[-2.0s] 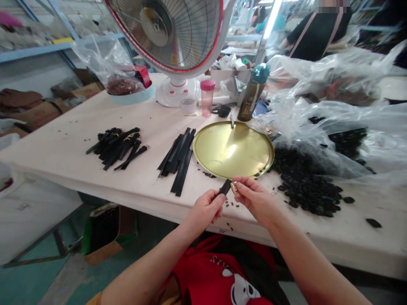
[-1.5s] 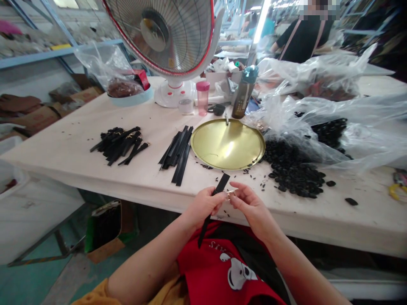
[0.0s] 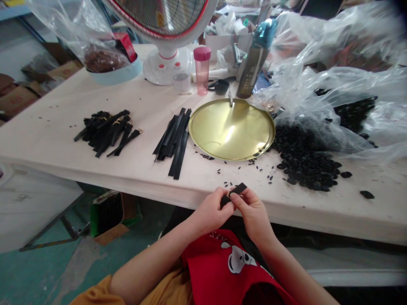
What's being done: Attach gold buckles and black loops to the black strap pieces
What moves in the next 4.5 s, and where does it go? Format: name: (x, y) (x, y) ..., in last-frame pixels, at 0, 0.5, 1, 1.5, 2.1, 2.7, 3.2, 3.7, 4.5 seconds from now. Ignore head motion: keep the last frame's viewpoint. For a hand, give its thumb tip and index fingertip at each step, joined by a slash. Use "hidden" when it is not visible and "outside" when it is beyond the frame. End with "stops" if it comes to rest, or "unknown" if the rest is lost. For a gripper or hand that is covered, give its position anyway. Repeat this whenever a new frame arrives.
black strap piece: (230, 197) (236, 199) (237, 203) (240, 206) (243, 196) (245, 191) (248, 192) (252, 191) (233, 190)
gold buckle: (230, 193) (232, 200) (230, 205) (233, 207) (234, 198) (241, 195) hidden hidden hidden
small black loop: hidden hidden hidden hidden hidden hidden hidden (308, 169) (249, 181)
left hand: (231, 202)/(232, 201) (237, 206)/(233, 210) (238, 209)/(233, 212) (240, 212)/(234, 214) (242, 203)/(233, 207) (243, 199)/(234, 205) (247, 193)/(246, 196) (254, 194)/(250, 199) (240, 193)/(237, 193)
right hand: (233, 195)/(232, 193) (238, 197)/(236, 200) (239, 207)/(236, 209) (244, 207)/(243, 215) (242, 197)/(245, 202) (243, 194)/(248, 198) (283, 181)/(278, 182) (307, 162)/(301, 167) (255, 181)/(253, 178)

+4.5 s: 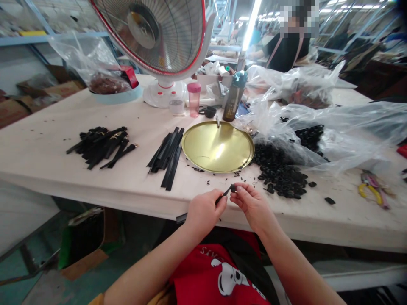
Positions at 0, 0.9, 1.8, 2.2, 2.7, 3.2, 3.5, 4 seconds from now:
black strap piece: (221, 197) (226, 202) (229, 216) (225, 214) (220, 219) (217, 226) (219, 236) (215, 253)
gold buckle: hidden hidden (225, 217) (220, 214) (223, 215) (234, 218) (236, 232) (232, 254)
small black loop: (233, 188) (233, 199) (234, 215) (229, 212) (226, 220) (223, 222) (222, 236) (216, 253)
left hand: (226, 199)/(224, 200) (227, 204)/(226, 212) (224, 217)/(218, 213) (222, 222)/(220, 224) (221, 218)/(219, 219) (220, 230)/(220, 225) (222, 244)/(219, 232) (216, 261)/(216, 257)
right hand: (238, 187)/(237, 186) (237, 197)/(235, 196) (229, 217)/(229, 217) (224, 215)/(226, 214) (226, 215)/(223, 218) (228, 216)/(233, 218) (224, 232)/(228, 231) (220, 255)/(221, 253)

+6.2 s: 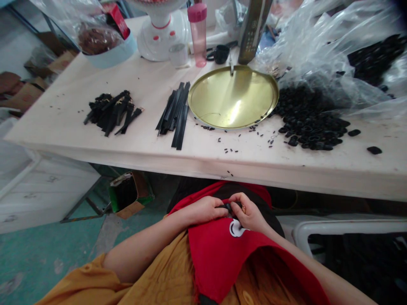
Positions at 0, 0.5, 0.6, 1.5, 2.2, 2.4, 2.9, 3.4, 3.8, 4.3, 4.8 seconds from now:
right hand: (232, 203)/(231, 203) (231, 201)/(229, 199) (230, 201)/(228, 200) (233, 204)/(226, 198) (230, 203)/(226, 197) (233, 200)/(229, 195) (233, 201)/(228, 198) (232, 212)/(231, 215) (233, 211)/(233, 213) stops

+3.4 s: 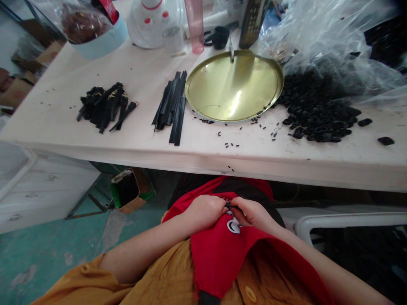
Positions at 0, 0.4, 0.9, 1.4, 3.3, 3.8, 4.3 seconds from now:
left hand: (227, 209)/(221, 210) (226, 208)/(220, 216) (228, 216)/(225, 215) (230, 213)/(227, 215) (128, 116)/(115, 101) (113, 101)/(96, 92) (112, 107)/(98, 95)

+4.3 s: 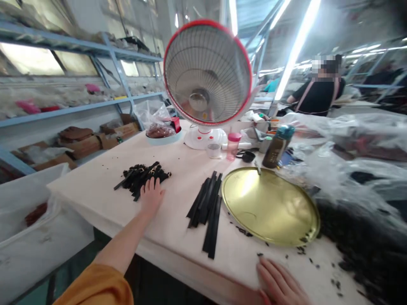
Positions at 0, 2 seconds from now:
left hand: (164, 189)/(159, 179) (220, 193)/(216, 176)
right hand: (263, 290)/(257, 268) outside

